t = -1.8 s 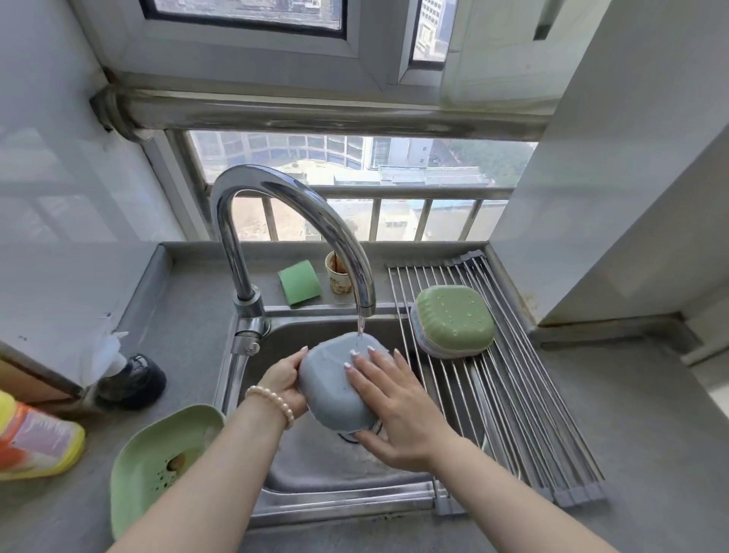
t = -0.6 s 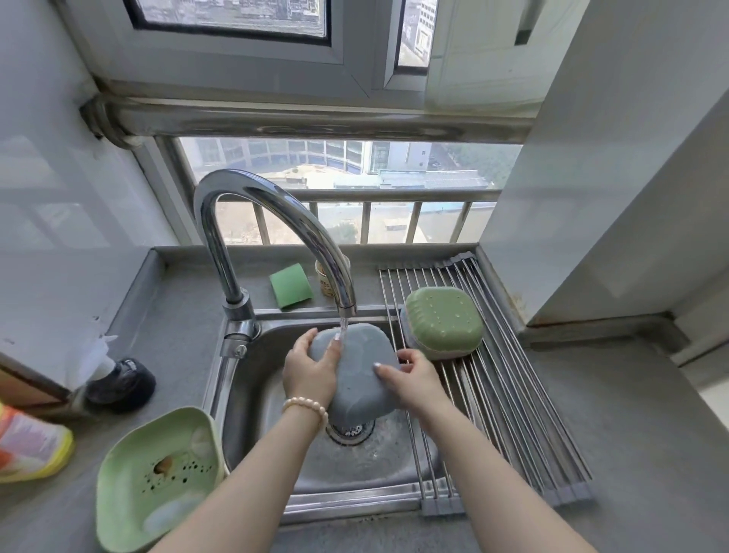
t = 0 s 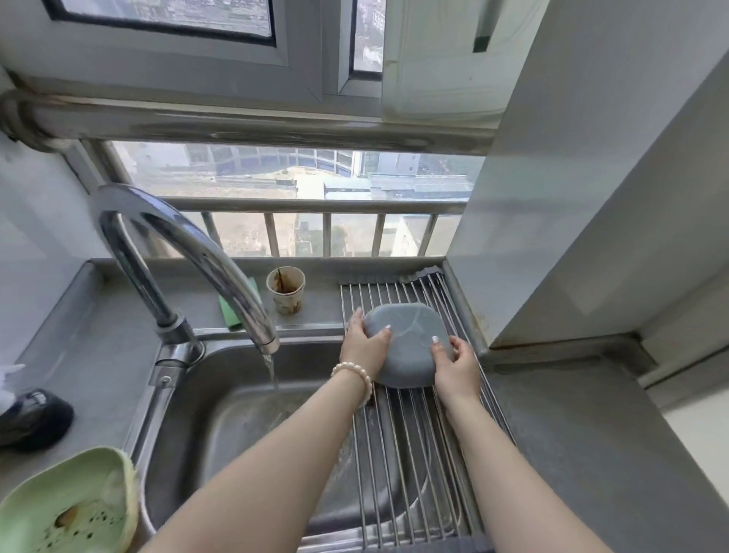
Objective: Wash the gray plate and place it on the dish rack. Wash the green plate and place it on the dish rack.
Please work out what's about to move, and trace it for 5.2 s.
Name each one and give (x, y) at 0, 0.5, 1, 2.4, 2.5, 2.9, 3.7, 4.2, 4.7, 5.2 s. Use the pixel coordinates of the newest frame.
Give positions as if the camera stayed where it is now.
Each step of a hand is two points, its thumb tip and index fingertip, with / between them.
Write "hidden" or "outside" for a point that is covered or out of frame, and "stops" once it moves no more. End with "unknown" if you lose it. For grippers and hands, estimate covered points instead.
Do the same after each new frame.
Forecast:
gray square plate: (406, 344) (403, 340) (404, 340) (384, 351) stops
green square plate: (66, 513) (66, 513) (66, 513) (164, 471) (174, 454) (214, 445) (219, 443) (200, 440) (222, 395) (194, 440)
chrome faucet handle: (166, 374) (166, 374) (166, 374) (166, 374) (166, 374) (166, 374) (166, 374) (145, 378) (107, 395) (40, 425)
left hand: (391, 329)/(364, 309) (385, 328)/(364, 307) (354, 412)/(354, 410) (90, 444)/(113, 446) (90, 435)/(113, 439) (131, 443)/(149, 444) (135, 427)/(158, 442) (157, 386)/(176, 392) (191, 342)/(204, 344) (125, 403)/(140, 423)
right hand: (436, 338)/(447, 335) (429, 336)/(436, 330) (392, 379)/(398, 367) (162, 461)/(180, 455) (119, 537)/(157, 539) outside/(119, 488) outside/(114, 499) outside/(183, 449) (117, 497)/(205, 405) outside/(142, 473)

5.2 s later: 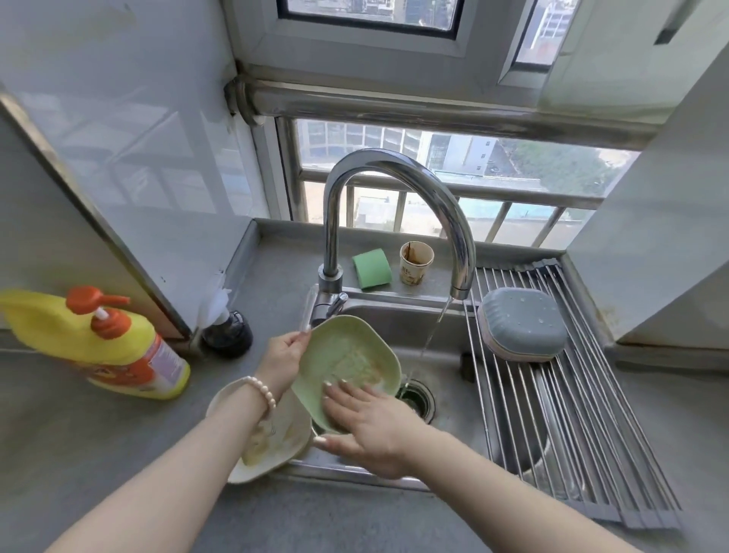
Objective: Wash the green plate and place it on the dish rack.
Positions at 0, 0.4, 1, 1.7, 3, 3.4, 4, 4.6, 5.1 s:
green square plate: (347, 371) (361, 374) (351, 370) (338, 379) (340, 355) (338, 379) (371, 382) (363, 369) (366, 355)
left hand: (308, 329)/(319, 346) (313, 340)/(328, 357) (303, 329)/(314, 360) (301, 327)/(295, 363) (340, 384)/(325, 359) (289, 341)/(303, 335) (320, 342)/(334, 349) (337, 350)/(344, 358) (321, 337)/(352, 337)
right hand: (313, 433)/(326, 383) (335, 447)/(334, 383) (386, 454)/(384, 399) (380, 420)/(373, 392) (373, 402)/(368, 415) (368, 418)/(377, 406) (320, 460)/(318, 360) (370, 344)/(406, 362) (327, 337)/(333, 308)

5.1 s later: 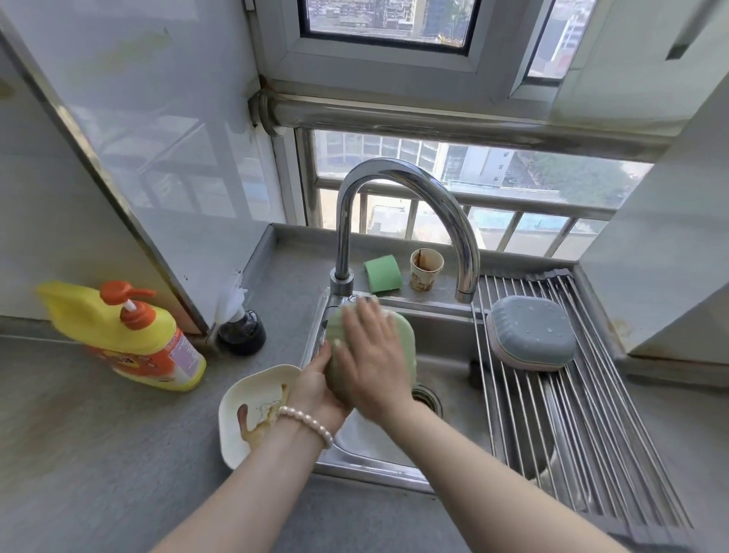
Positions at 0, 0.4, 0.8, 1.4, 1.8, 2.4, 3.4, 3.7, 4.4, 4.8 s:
green square plate: (372, 356) (390, 362) (400, 364) (378, 351) (379, 363) (375, 358) (397, 362) (395, 382) (393, 372) (401, 369)
left hand: (330, 337)/(360, 338) (348, 345)/(375, 346) (354, 346)/(375, 345) (337, 337)/(345, 337) (329, 340)/(347, 351) (318, 348)/(351, 365) (358, 361)/(387, 368) (361, 333)/(396, 363) (346, 350)/(370, 358) (355, 349)/(372, 355)
right hand: (335, 335)/(343, 309) (353, 339)/(364, 302) (345, 356)/(347, 335) (431, 341)/(415, 344) (421, 335)/(414, 341) (361, 387)/(355, 369) (394, 347)/(415, 348) (393, 419)/(371, 402) (375, 439)/(370, 414) (347, 436)/(349, 382)

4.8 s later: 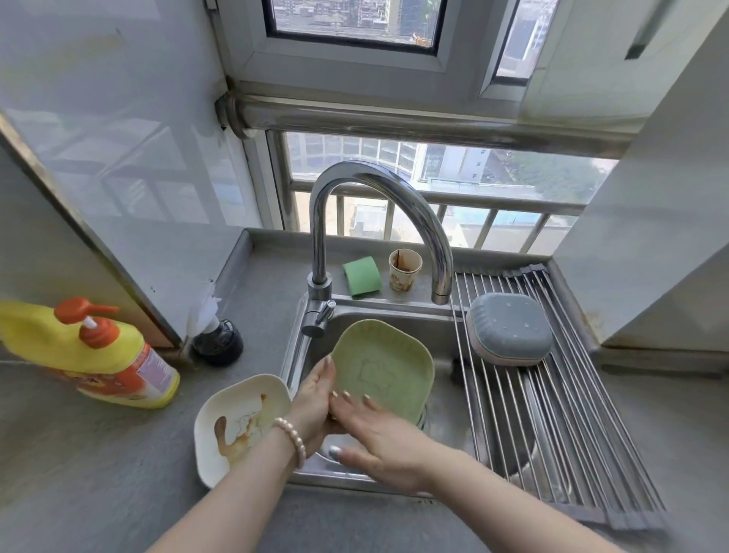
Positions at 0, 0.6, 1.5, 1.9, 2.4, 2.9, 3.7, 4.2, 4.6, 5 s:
green square plate: (382, 374) (374, 398) (391, 357) (416, 365) (416, 368) (417, 360) (405, 368) (412, 361) (413, 372) (422, 378)
left hand: (334, 356)/(352, 360) (336, 413)/(355, 377) (363, 357)/(371, 349) (380, 358)/(396, 356) (371, 352)/(392, 353) (364, 354)/(395, 355) (373, 340)/(380, 349) (375, 332)/(400, 339) (407, 321)/(402, 341) (449, 342)/(438, 324)
right hand: (327, 447)/(329, 390) (352, 302)/(348, 305) (365, 347)/(364, 367) (377, 371)/(385, 339) (369, 383)/(373, 353) (355, 371)/(374, 343) (409, 349)/(436, 364) (395, 332)/(405, 320) (428, 324)/(424, 349) (450, 338)/(441, 354)

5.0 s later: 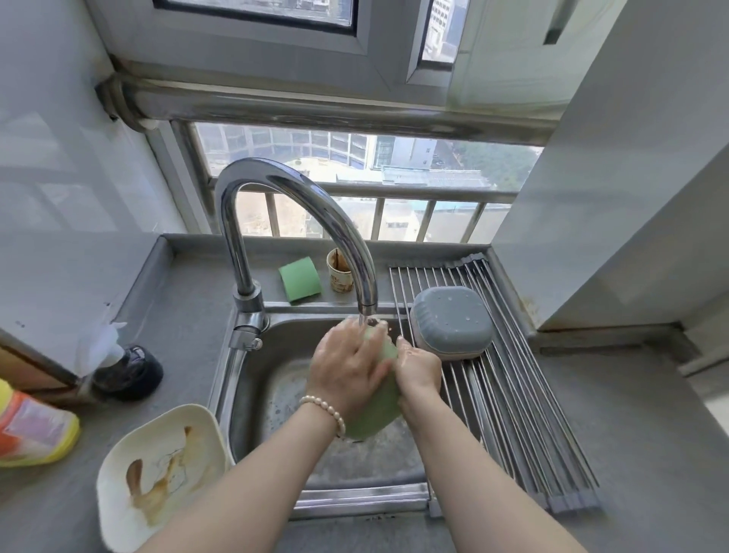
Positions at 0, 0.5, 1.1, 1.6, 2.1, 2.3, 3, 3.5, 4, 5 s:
green square plate: (364, 387) (351, 387) (350, 385) (355, 360) (341, 363) (344, 379) (356, 370) (355, 382) (358, 380) (357, 364)
left hand: (388, 347)/(377, 327) (371, 340)/(354, 337) (352, 317)/(339, 348) (325, 321)/(335, 345) (305, 315)/(317, 332) (331, 312)/(336, 338) (384, 342)/(341, 315) (333, 321)/(334, 348) (368, 318)/(346, 352) (321, 296)/(322, 340)
right hand: (392, 339)/(384, 357) (390, 345)/(376, 368) (379, 340)/(375, 362) (366, 302)/(370, 309) (325, 363)/(331, 318) (344, 314)/(344, 322) (389, 347)/(393, 350) (388, 368)/(390, 371) (396, 364)/(390, 369) (418, 334)/(394, 346)

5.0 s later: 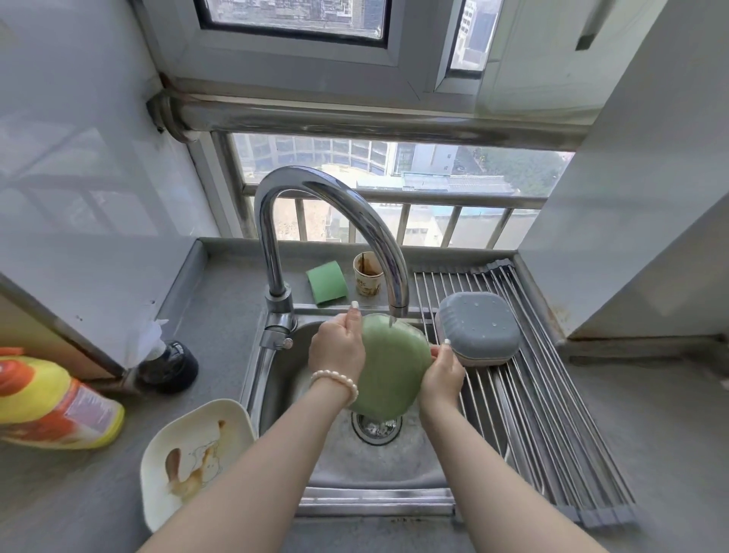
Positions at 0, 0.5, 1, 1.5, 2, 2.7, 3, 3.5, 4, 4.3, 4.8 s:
green square plate: (385, 367) (379, 368) (384, 372) (385, 367) (371, 370) (402, 375) (398, 379) (393, 379) (384, 372) (399, 367) (387, 364)
left hand: (350, 300)/(351, 342) (412, 315)/(387, 339) (390, 325)/(356, 324) (346, 319)/(355, 336) (328, 330)/(336, 349) (413, 355)/(385, 318) (363, 332)/(358, 342) (363, 359)/(383, 386) (338, 330)/(378, 360) (347, 331)/(378, 349) (338, 335)/(371, 346)
right hand: (445, 340)/(421, 351) (420, 319)/(402, 338) (420, 344)/(410, 348) (436, 330)/(427, 333) (352, 360)/(353, 325) (428, 355)/(421, 364) (445, 355)/(426, 376) (408, 340)/(434, 373) (374, 418)/(396, 422) (374, 376)/(408, 335) (336, 385)/(337, 348)

